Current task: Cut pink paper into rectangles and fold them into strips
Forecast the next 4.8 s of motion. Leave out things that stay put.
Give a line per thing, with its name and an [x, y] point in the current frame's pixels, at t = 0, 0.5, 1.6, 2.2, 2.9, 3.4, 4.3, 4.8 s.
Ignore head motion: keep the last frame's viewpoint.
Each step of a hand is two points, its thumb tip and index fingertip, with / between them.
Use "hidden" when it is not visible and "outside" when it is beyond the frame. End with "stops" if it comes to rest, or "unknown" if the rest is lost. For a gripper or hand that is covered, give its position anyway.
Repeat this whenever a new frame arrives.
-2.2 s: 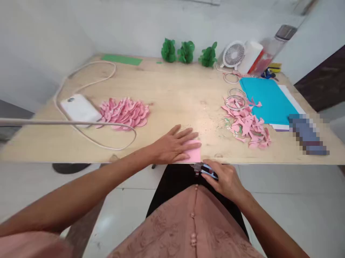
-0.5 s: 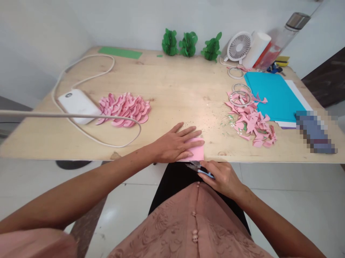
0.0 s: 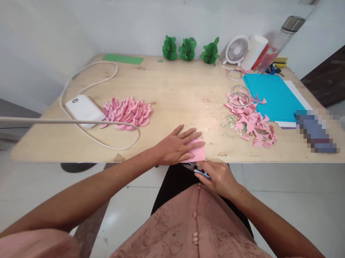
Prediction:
blue-handled thread snips: [198, 171] [207, 172] [204, 170] [200, 170] [199, 170] [198, 170] [193, 179] [208, 174]
left hand: [193, 156]/[203, 145] [198, 153]/[208, 142] [201, 150]/[210, 140] [201, 150]/[210, 140] [198, 153]/[208, 141] [198, 153]/[208, 142] [199, 153]/[208, 142] [189, 145]/[192, 138]
right hand: [197, 174]/[197, 168] [206, 176]/[204, 168] [204, 174]/[202, 166] [199, 174]/[198, 167] [198, 174]/[196, 167] [199, 175]/[196, 169] [193, 184]/[191, 177] [207, 180]/[206, 171]

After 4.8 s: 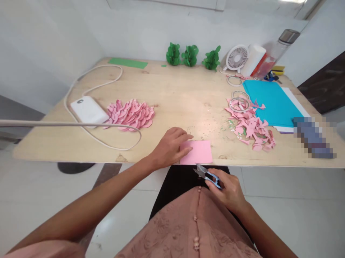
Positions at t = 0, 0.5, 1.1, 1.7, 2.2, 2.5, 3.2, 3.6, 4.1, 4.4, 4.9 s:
blue-handled thread snips: [209, 176] [220, 172] [225, 169] [218, 175] [216, 173] [216, 173] [217, 173] [215, 172] [201, 171] [195, 172] [193, 173]
pink paper rectangles: [196, 152] [196, 154] [194, 149] [193, 146] [192, 145] [192, 145] [192, 146] [192, 146] [193, 148] [195, 150] [196, 153]
left hand: [190, 147]/[193, 140] [184, 150]/[186, 150] [183, 144]/[179, 144] [183, 142]/[179, 142] [183, 142]/[178, 142] [183, 141]/[178, 142] [182, 142]/[178, 142] [183, 142]/[178, 142] [184, 143]/[179, 143] [186, 143]/[184, 144] [199, 149]/[206, 137]
right hand: [208, 182]/[207, 173] [218, 177]/[219, 171] [222, 174]/[223, 167] [217, 181]/[217, 173] [215, 178]/[214, 171] [215, 179]/[214, 171] [216, 178]/[216, 171] [214, 177]/[213, 171] [201, 177]/[199, 169] [195, 177]/[194, 170] [193, 176]/[192, 169]

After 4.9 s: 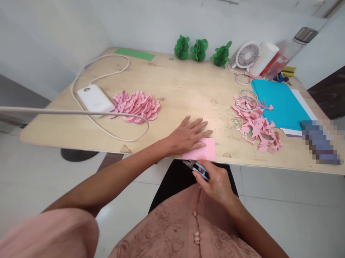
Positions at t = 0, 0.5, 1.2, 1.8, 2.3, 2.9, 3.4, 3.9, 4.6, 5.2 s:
blue-handled thread snips: [197, 168] [195, 169] [215, 180] [231, 163] [232, 141] [217, 138] [216, 137] [207, 140] [206, 142] [199, 148]
pink paper rectangles: [201, 149] [201, 150] [200, 149] [199, 149] [190, 124] [182, 116] [178, 110] [168, 115] [177, 146] [179, 146]
folded pink paper piece: hidden hidden hidden hidden [204, 140] [201, 137] [195, 136] [193, 136] stops
left hand: [203, 145]/[212, 134] [204, 146]/[212, 135] [195, 155]/[194, 139] [188, 146]/[191, 142] [184, 127]/[181, 131] [177, 120]/[175, 121] [173, 114]/[170, 114] [163, 121]/[159, 120] [160, 143]/[168, 143] [168, 140]/[170, 141]
right hand: [196, 172]/[196, 165] [192, 175]/[191, 168] [211, 184]/[211, 174] [229, 168]/[230, 159] [226, 144]/[227, 138] [213, 139]/[213, 138] [213, 140]/[210, 136] [208, 144]/[204, 140] [205, 145]/[203, 141] [199, 151]/[200, 146]

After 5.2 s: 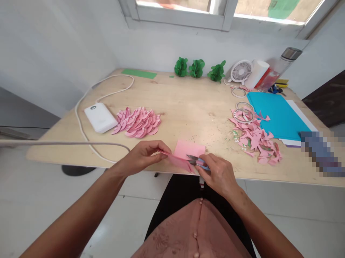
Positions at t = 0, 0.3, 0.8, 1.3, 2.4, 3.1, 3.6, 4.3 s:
blue-handled thread snips: [198, 162] [198, 167] [194, 167] [189, 169] [184, 170] [183, 170] [185, 174] [184, 181]
pink paper rectangles: [178, 161] [180, 148] [180, 149] [181, 150] [182, 148] [183, 149] [184, 155] [186, 158]
left hand: [168, 156]/[169, 156] [175, 146]/[173, 144] [177, 147]/[174, 145] [177, 147]/[179, 144] [178, 146]/[179, 140] [178, 147]/[179, 141] [175, 148]/[180, 143] [184, 156]/[192, 144]
right hand: [199, 166]/[199, 160] [197, 169]/[198, 165] [194, 170]/[197, 168] [188, 172]/[192, 168] [183, 173]/[188, 170] [183, 173]/[189, 171] [185, 176]/[190, 172] [183, 182]/[188, 178]

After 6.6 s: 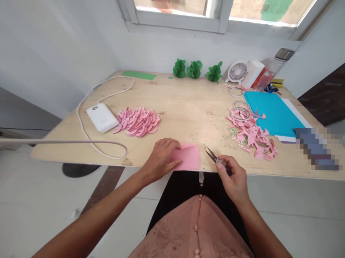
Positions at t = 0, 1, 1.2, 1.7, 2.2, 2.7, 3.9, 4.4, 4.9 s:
blue-handled thread snips: [217, 161] [218, 159] [218, 158] [215, 156] [216, 155] [217, 155] [216, 153] [199, 151] [189, 153]
pink paper rectangles: [185, 157] [184, 139] [185, 137] [186, 138] [188, 140] [188, 141] [185, 130] [182, 129] [175, 117]
folded pink paper piece: hidden [189, 157] [190, 155] [191, 153] [191, 152] [192, 153] [188, 145] [183, 149] [183, 147]
left hand: [180, 159]/[181, 152] [184, 160]/[190, 147] [184, 157]/[190, 145] [186, 157]/[192, 147] [186, 155]/[190, 149] [185, 154]/[191, 151] [180, 132]/[183, 127] [173, 131]/[171, 124] [165, 119]/[160, 113]
right hand: [218, 164]/[217, 161] [218, 163]/[218, 160] [217, 162]/[217, 160] [208, 160]/[211, 154] [212, 157]/[210, 154] [212, 157]/[211, 153] [211, 154]/[209, 152] [197, 154]/[191, 152] [194, 159]/[189, 154]

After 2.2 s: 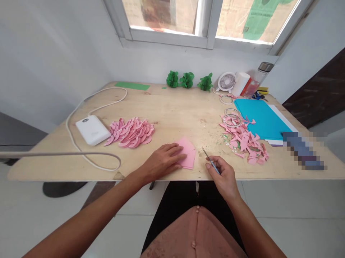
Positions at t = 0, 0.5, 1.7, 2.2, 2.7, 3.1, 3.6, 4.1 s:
blue-handled thread snips: [211, 162] [212, 162] [210, 160] [194, 160] [184, 163] [184, 164] stops
pink paper rectangles: [183, 148] [183, 149] [179, 139] [176, 138] [169, 127] [168, 130] [167, 138] [157, 132]
folded pink paper piece: [187, 161] [187, 162] [182, 154] [177, 159] stops
left hand: [181, 165]/[185, 157] [180, 163]/[186, 160] [174, 142]/[177, 136] [167, 141]/[165, 134] [159, 130]/[154, 123] [160, 133]/[154, 126] [166, 147]/[160, 131] [159, 135]/[159, 134]
right hand: [207, 164]/[206, 161] [207, 164]/[206, 161] [206, 162]/[204, 159] [192, 162]/[187, 161] [190, 168]/[184, 164] stops

